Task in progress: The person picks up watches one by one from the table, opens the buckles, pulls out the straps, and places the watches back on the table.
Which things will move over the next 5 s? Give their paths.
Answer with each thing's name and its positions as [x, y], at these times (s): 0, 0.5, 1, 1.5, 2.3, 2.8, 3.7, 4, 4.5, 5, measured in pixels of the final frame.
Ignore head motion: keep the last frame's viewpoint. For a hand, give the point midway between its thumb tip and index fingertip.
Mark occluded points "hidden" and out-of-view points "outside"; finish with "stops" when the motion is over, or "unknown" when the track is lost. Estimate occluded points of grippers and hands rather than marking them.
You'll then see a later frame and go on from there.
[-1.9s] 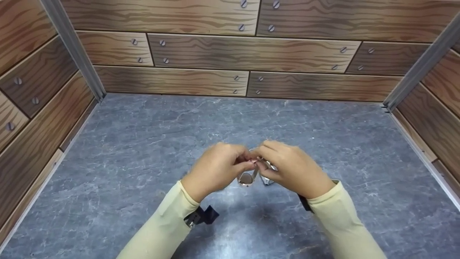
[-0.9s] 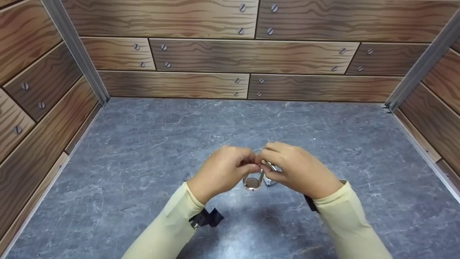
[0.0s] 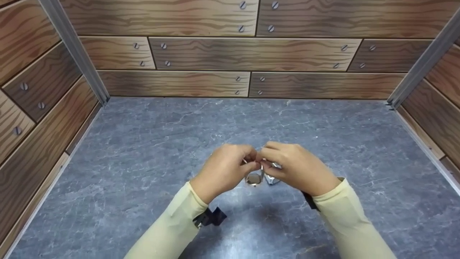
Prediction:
left hand: [266, 169] [267, 164] [269, 165] [269, 163] [268, 167] [269, 163] [269, 161] [269, 168] [271, 162] [270, 159]
right hand: [267, 167] [271, 164] [268, 161] [270, 166] [269, 164] [266, 158] [264, 160] [265, 165] [269, 159] [267, 152]

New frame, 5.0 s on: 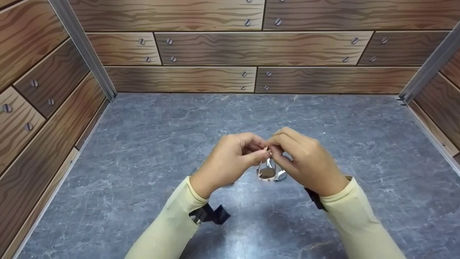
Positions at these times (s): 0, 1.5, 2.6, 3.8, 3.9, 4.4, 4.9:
right hand: [274, 150] [269, 159] [269, 152] [273, 144] [275, 142] [275, 145] [272, 147]

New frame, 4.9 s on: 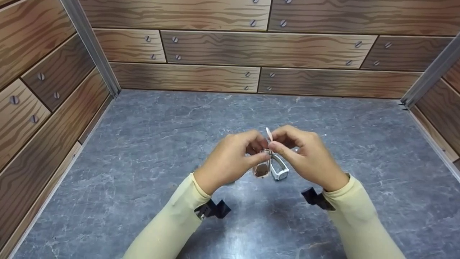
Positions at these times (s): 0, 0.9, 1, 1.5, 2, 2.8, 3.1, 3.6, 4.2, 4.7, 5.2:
pink watch with round face: [264, 161] [261, 164] [261, 163] [260, 165] [260, 167] [269, 155] [267, 150] [272, 144] [248, 169] [247, 168] [245, 167]
left hand: [274, 156] [271, 159] [269, 160] [269, 162] [269, 161] [272, 148] [264, 137] [260, 121] [251, 154] [250, 157] [245, 131]
right hand: [274, 147] [272, 149] [272, 149] [272, 151] [274, 149] [272, 147] [273, 148] [280, 139] [253, 157] [252, 157] [280, 135]

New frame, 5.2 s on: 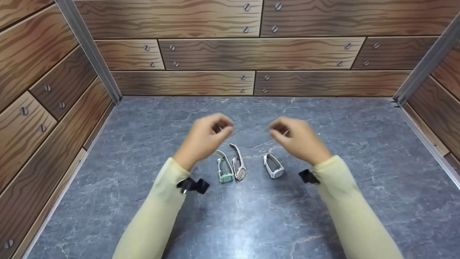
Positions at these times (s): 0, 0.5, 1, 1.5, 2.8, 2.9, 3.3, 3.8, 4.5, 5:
white watch with square face: [273, 166] [273, 166] [273, 166] [272, 166] [260, 151] [260, 150] [256, 152] [253, 152] [254, 162] [253, 163]
left hand: [240, 133] [227, 123] [231, 134] [236, 140] [258, 155] [260, 155] [261, 155] [259, 156] [262, 161] [263, 161]
right hand: [274, 136] [288, 131] [285, 141] [281, 164] [275, 149] [274, 149] [271, 152] [267, 149] [264, 157] [266, 159]

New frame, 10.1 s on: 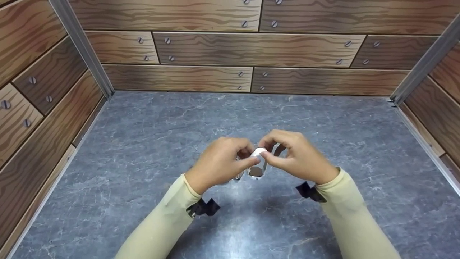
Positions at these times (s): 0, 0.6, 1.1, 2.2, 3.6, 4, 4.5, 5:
white watch with square face: [257, 163] [256, 165] [252, 172] [254, 177] [256, 169] stops
right hand: [265, 155] [266, 155] [265, 163] [273, 166] [272, 157] [268, 163] [272, 163] [272, 161]

